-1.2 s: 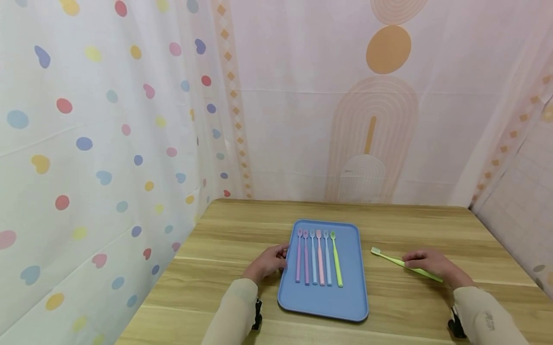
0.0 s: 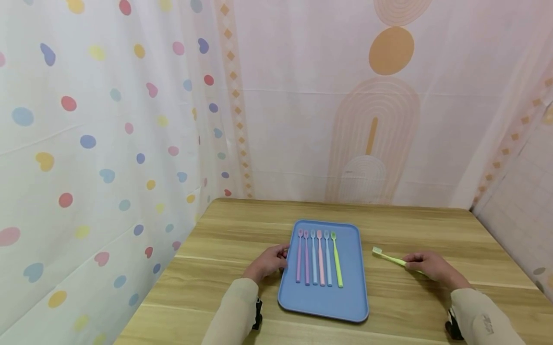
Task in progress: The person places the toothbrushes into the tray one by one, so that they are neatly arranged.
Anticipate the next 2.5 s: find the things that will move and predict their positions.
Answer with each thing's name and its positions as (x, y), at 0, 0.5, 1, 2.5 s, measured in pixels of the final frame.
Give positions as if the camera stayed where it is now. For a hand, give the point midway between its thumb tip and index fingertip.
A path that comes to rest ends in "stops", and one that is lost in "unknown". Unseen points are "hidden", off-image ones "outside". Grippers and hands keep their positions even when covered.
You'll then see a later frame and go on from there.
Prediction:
light green toothbrush: (407, 265) (407, 259) (397, 254) (353, 251)
right hand: (390, 261) (389, 256) (379, 250) (339, 246)

